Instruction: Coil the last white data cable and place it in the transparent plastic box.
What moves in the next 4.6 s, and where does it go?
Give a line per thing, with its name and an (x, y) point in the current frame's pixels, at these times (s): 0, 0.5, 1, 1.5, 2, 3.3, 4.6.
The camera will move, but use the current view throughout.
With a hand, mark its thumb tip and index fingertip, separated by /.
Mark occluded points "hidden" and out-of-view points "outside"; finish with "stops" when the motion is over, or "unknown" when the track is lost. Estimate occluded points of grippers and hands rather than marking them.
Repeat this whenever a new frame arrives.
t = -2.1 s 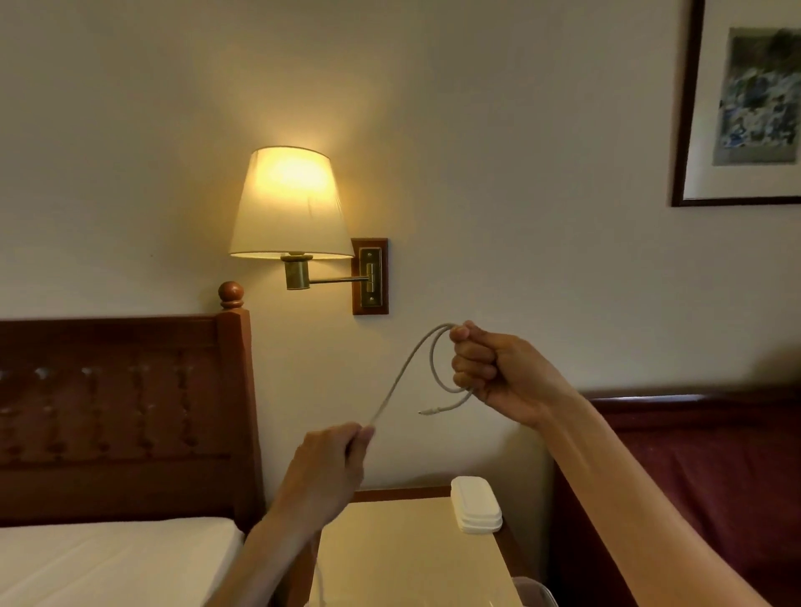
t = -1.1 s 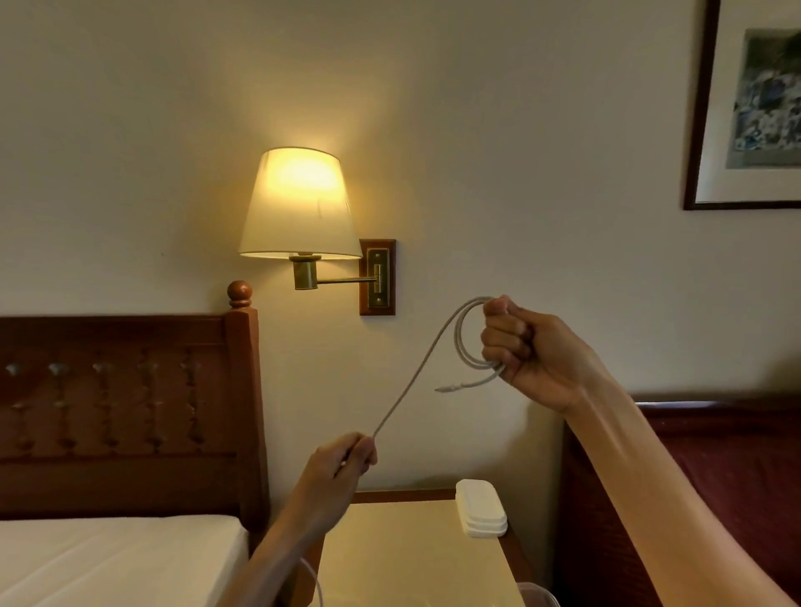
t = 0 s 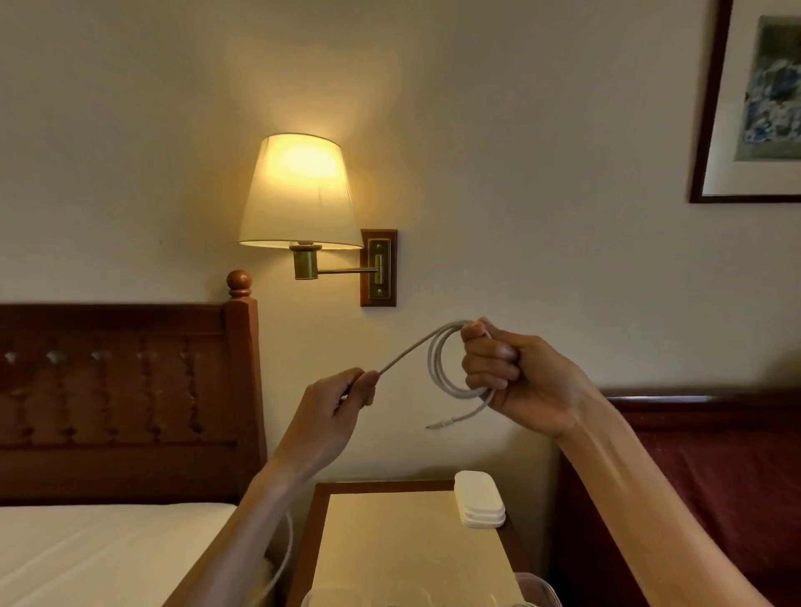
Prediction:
white data cable: (441, 348) (452, 386) (430, 385) (457, 352) (425, 386) (434, 393) (433, 399)
left hand: (376, 373)/(372, 406) (454, 407)/(443, 426) (419, 351)/(409, 376) (420, 449)/(401, 473) (419, 348)/(405, 357) (379, 368)/(397, 360) (406, 375)/(431, 388)
right hand: (475, 321)/(479, 330) (440, 345)/(429, 375) (461, 342)/(459, 366) (466, 313)/(449, 338) (444, 342)/(432, 381) (437, 359)/(429, 392) (447, 356)/(437, 381)

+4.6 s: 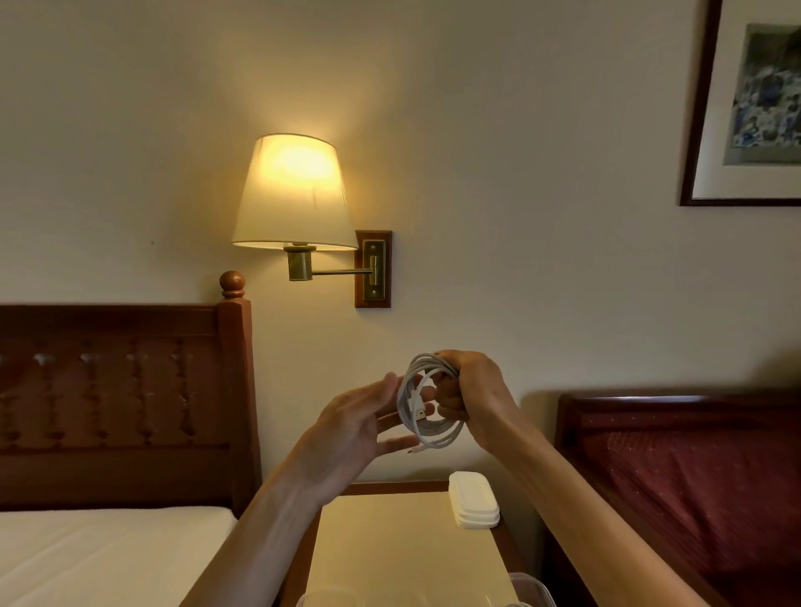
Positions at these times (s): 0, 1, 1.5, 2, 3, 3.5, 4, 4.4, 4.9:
white data cable: (428, 400) (425, 418) (402, 392) (399, 402) (401, 423) (393, 474) (340, 589) outside outside
left hand: (402, 377)/(426, 390) (416, 379)/(421, 421) (383, 358)/(397, 394) (379, 374)/(388, 409) (384, 390)/(381, 425) (371, 488)/(382, 474) (317, 582)/(325, 577) outside outside
right hand: (442, 358)/(433, 383) (433, 367)/(422, 399) (440, 395)/(432, 404) (424, 393)/(426, 394) (423, 436)/(405, 424) (417, 454)/(399, 471) (346, 567)/(335, 589) outside outside

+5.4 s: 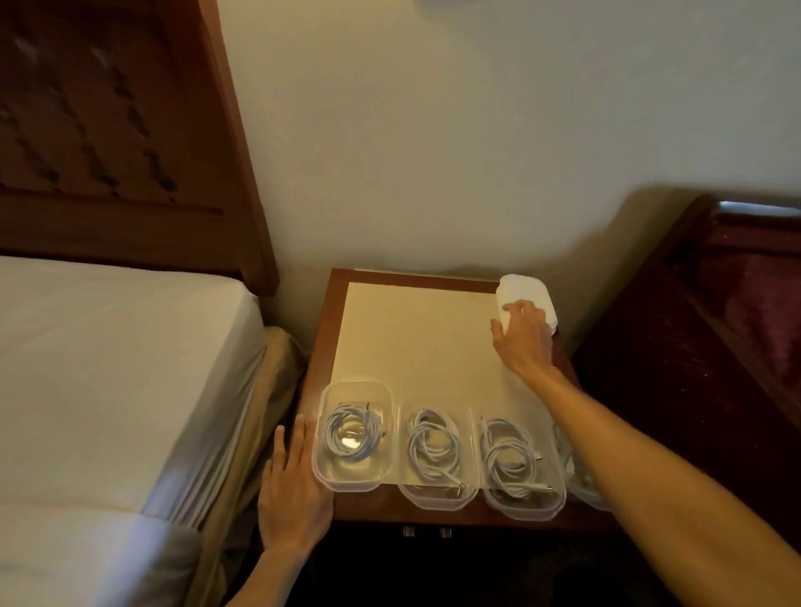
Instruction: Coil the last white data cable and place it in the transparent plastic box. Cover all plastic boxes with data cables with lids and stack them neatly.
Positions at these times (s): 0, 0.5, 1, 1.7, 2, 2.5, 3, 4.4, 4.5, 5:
transparent plastic box: (354, 437) (354, 437) (354, 437) (354, 437) (354, 437) (354, 437) (354, 437) (349, 412) (358, 414) (358, 414)
white plastic lid: (526, 299) (522, 301) (489, 318) (363, 406) (357, 432) (344, 429) (334, 426) (350, 393) stops
left hand: (329, 458)/(307, 414) (333, 466)/(313, 419) (327, 457)/(309, 419) (334, 369)/(344, 372) (328, 402)/(330, 404) (309, 399)/(310, 393) (307, 400)/(312, 392) (389, 386)/(384, 351) (390, 386)/(384, 349) (394, 381)/(387, 344)
right hand: (496, 316)/(507, 306) (506, 313)/(547, 299) (477, 344)/(505, 324) (396, 426)/(393, 406) (389, 447)/(392, 402) (354, 450)/(364, 384) (355, 416)/(353, 372) (495, 323)/(518, 309) (498, 323)/(534, 306) (500, 321)/(540, 312)

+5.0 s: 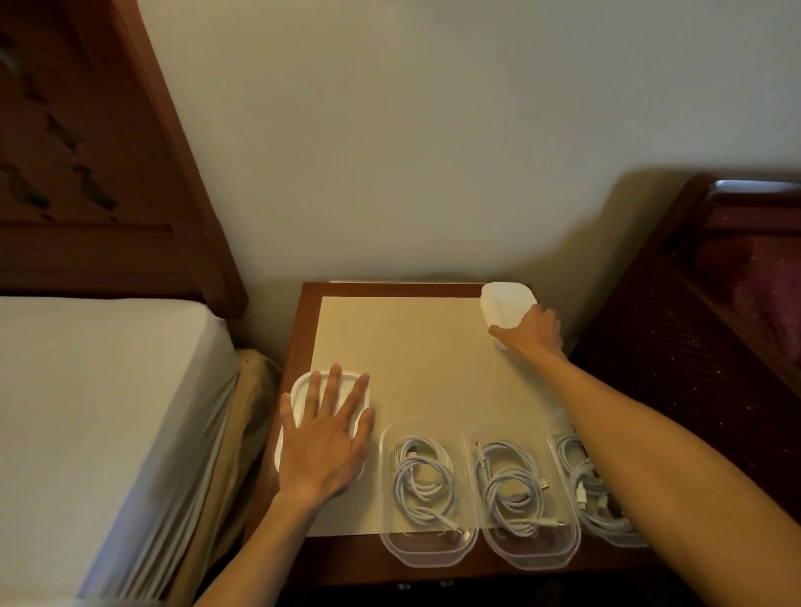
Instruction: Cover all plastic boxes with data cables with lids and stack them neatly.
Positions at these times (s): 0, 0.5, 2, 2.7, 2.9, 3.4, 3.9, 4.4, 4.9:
transparent plastic box: (425, 492) (425, 492) (425, 492) (425, 492) (408, 556) (368, 432) (351, 440) (357, 412) (357, 412)
white plastic lid: (511, 310) (505, 345) (404, 514) (402, 517) (407, 520) (370, 398) (349, 388) (355, 360) (355, 360)
white plastic lid: hidden (526, 325) (526, 325) (526, 325) (526, 325) (526, 325) (526, 325) (526, 325) (511, 310)
left hand: (371, 410)/(362, 367) (375, 409)/(362, 367) (365, 514)/(371, 504) (363, 512)/(375, 513) (307, 481)/(312, 519) (315, 428)/(314, 410) (311, 431)/(329, 461) (307, 416)/(327, 437) (301, 396)/(335, 413)
right hand: (490, 327)/(533, 314) (538, 353)/(526, 351) (448, 515)/(438, 443) (445, 519)/(436, 442) (456, 517)/(459, 443) (393, 405)/(412, 339) (377, 393)/(390, 341) (483, 332)/(487, 328) (486, 327)/(530, 308)

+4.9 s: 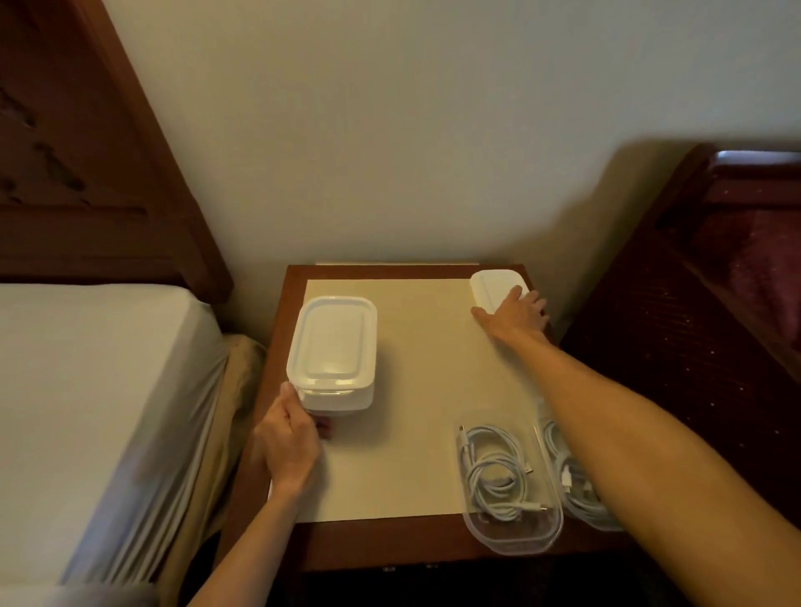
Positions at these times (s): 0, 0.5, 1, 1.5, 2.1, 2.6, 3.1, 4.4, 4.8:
transparent plastic box: (506, 479) (506, 479) (506, 479) (506, 479) (506, 479) (506, 479) (430, 511) (430, 504) (415, 422)
white plastic lid: (499, 292) (493, 300) (470, 345) (461, 343) (492, 302) (512, 465) (431, 475) (430, 476) (414, 402)
left hand: (279, 383)/(316, 399) (282, 385)/(313, 406) (284, 386)/(314, 402) (286, 387)/(316, 405) (251, 417)/(279, 410) (461, 436)/(466, 455) (394, 460)/(397, 465) (394, 447)/(389, 407) (318, 455)/(304, 425)
right hand: (474, 309)/(520, 289) (468, 316)/(501, 290) (451, 372)/(479, 314) (443, 374)/(468, 309) (486, 318)/(493, 291) (520, 452)/(531, 402) (478, 478)/(478, 421) (458, 435)/(460, 408) (458, 362)/(445, 365)

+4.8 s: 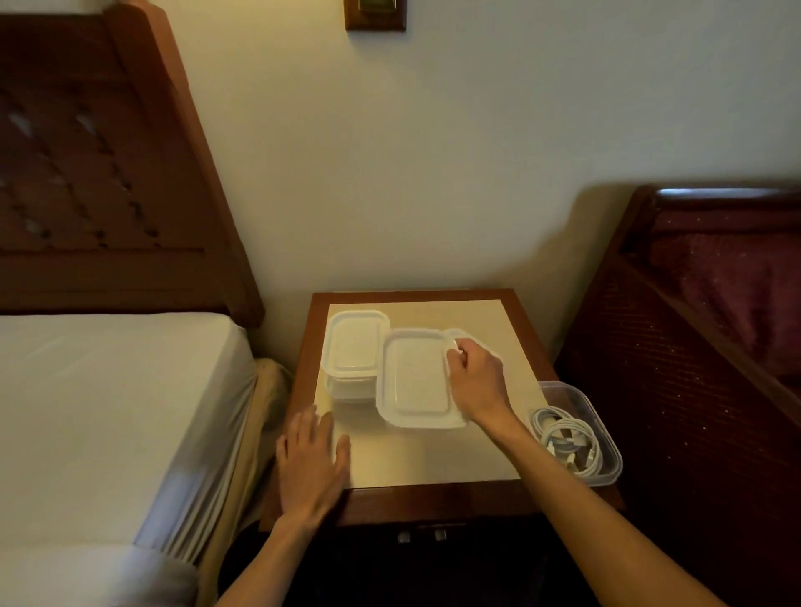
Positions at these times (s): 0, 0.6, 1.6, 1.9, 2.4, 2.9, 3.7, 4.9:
transparent plastic box: (421, 394) (357, 345) stops
transparent plastic box: (572, 436) (572, 436) (567, 449) (463, 454) (442, 439) stops
white plastic lid: (419, 377) (353, 318) stops
white plastic lid: (473, 343) (473, 343) (473, 343) (473, 343) (454, 355) (483, 319) (443, 423) (442, 421)
left hand: (343, 434)/(331, 414) (347, 429)/(329, 399) (349, 431)/(331, 402) (350, 431)/(330, 401) (351, 429)/(330, 400) (350, 431)/(330, 400) (401, 405)/(404, 404) (405, 408)/(400, 376)
right hand: (453, 349)/(444, 354) (384, 300)/(383, 304) (510, 421)/(551, 389) (409, 416)/(465, 381) (449, 367)/(474, 344) (496, 317)/(478, 326) (468, 414)/(471, 394) (456, 424)/(461, 375)

